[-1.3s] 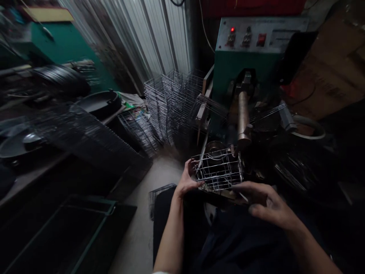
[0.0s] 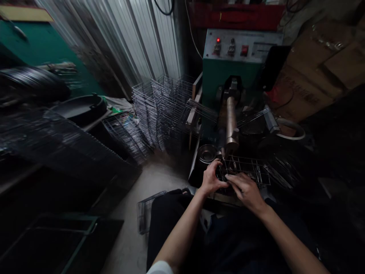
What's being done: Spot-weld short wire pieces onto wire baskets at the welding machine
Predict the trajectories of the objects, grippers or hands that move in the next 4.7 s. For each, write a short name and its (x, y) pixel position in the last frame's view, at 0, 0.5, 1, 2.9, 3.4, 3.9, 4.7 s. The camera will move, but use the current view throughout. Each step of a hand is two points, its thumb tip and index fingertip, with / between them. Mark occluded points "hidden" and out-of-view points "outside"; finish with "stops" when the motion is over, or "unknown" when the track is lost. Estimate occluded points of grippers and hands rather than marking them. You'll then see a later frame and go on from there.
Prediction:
wire basket with close grid: (241, 174) (236, 169) (232, 165) hidden hidden (236, 175) (226, 175)
short wire pieces: hidden hidden hidden hidden hidden (324, 216) (254, 185)
left hand: (227, 184)/(223, 165) (225, 172)/(220, 157) (224, 165)/(217, 150) unknown
right hand: (232, 182)/(223, 177) (229, 169)/(226, 166) (229, 161)/(230, 153) (311, 247)/(313, 251) (312, 250)/(312, 252) (317, 215)/(314, 213) (251, 193)/(249, 188)

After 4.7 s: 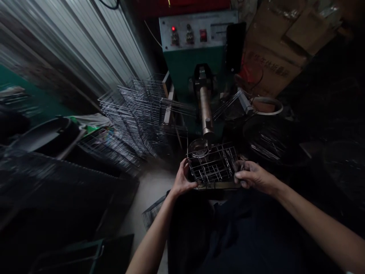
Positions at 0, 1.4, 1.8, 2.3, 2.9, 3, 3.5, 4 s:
wire basket with close grid: (212, 165) (213, 162) (210, 157) (208, 152) (208, 154) (212, 173) (217, 166) (217, 165)
short wire pieces: (237, 167) hidden hidden hidden hidden (235, 181) hidden hidden
left hand: (200, 183)/(188, 158) (201, 181)/(189, 157) (199, 174)/(188, 152) (197, 164)/(187, 144) (198, 175)/(188, 152) (198, 186)/(193, 158) (210, 182)/(205, 155) (212, 177)/(205, 153)
right hand: (234, 176)/(234, 171) (223, 168)/(213, 167) (219, 160)/(210, 158) (219, 168)/(210, 159) (226, 172)/(229, 173) (232, 180)/(228, 180) (221, 177)/(212, 172) (225, 173)/(213, 168)

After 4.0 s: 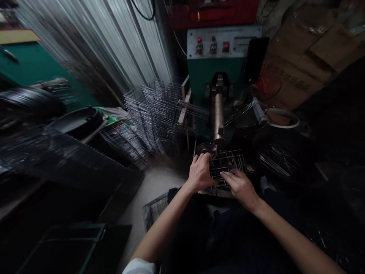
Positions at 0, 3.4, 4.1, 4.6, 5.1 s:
wire basket with close grid: (224, 170) (216, 175) (211, 187) (213, 177) (218, 175)
left hand: (217, 182)/(213, 157) (209, 185)/(205, 159) (206, 182)/(208, 159) (209, 184)/(208, 161) (214, 183)/(214, 158)

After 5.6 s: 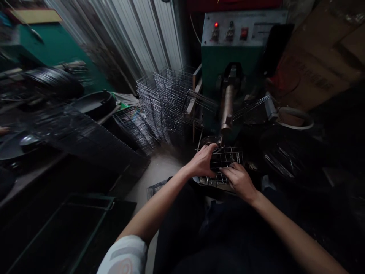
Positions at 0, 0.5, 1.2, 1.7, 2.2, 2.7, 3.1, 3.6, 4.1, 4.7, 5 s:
wire basket with close grid: (221, 165) (225, 162) (224, 162) (224, 159) (222, 156) (220, 150) (219, 149) (220, 148) (214, 177) (225, 163) (225, 162)
left hand: (217, 174)/(219, 147) (219, 173)/(222, 145) (219, 170)/(220, 143) (218, 168)/(221, 143) (220, 160)/(221, 135) (217, 149)/(217, 126) (216, 149)/(216, 122) (205, 163)/(199, 139) (210, 185)/(209, 150) (216, 172)/(215, 137) (218, 170)/(216, 134)
right hand: (227, 174)/(219, 168) (231, 173)/(222, 167) (229, 169)/(220, 164) (232, 169)/(221, 163) (229, 158)/(224, 157) (229, 147)/(228, 147) (229, 146)/(228, 148) (237, 156)/(238, 156) (215, 181)/(211, 183) (227, 175)/(219, 168) (228, 171)/(219, 165)

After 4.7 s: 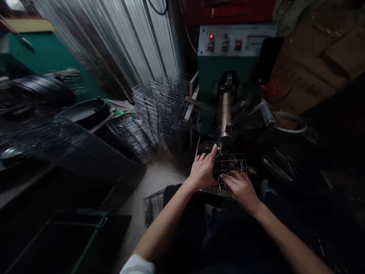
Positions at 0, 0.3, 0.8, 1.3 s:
wire basket with close grid: (226, 171) (226, 170) (223, 167) (223, 161)
left hand: (218, 181)/(215, 145) (219, 179)/(216, 142) (222, 173)/(214, 136) (221, 162)/(214, 126)
right hand: (229, 183)/(220, 176) (229, 179)/(221, 174) (229, 172)/(221, 168) (228, 159)/(227, 157)

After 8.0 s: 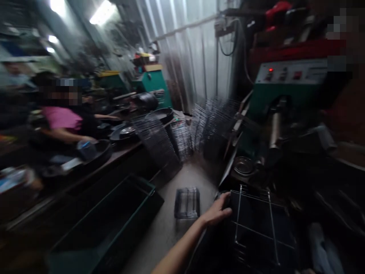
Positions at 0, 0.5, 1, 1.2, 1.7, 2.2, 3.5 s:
wire basket with open grid: (259, 227) (254, 213) (254, 213) (254, 213) (253, 224) hidden (264, 237)
rectangular wire frame: hidden hidden hidden hidden (316, 144) (303, 247) (270, 236)
left hand: (233, 210)/(232, 193) (230, 123)/(229, 122) (237, 120)/(234, 120) (235, 127)/(234, 126) (228, 189)/(230, 187) unknown

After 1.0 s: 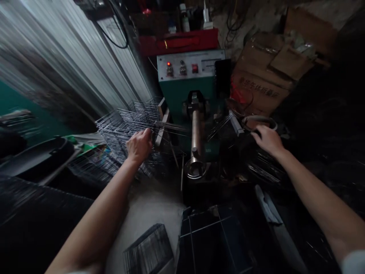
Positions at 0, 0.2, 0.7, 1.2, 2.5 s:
wire basket with open grid: (208, 242) (208, 242) (210, 262) hidden (225, 265)
rectangular wire frame: hidden hidden (232, 134) outside (228, 269)
left hand: (151, 135)/(150, 135) (148, 148)/(149, 145) (169, 241)/(173, 230) unknown
right hand: (252, 134)/(252, 134) (239, 120)/(240, 118) (250, 130)/(249, 127) (273, 214)/(263, 194) (257, 250)/(248, 227)

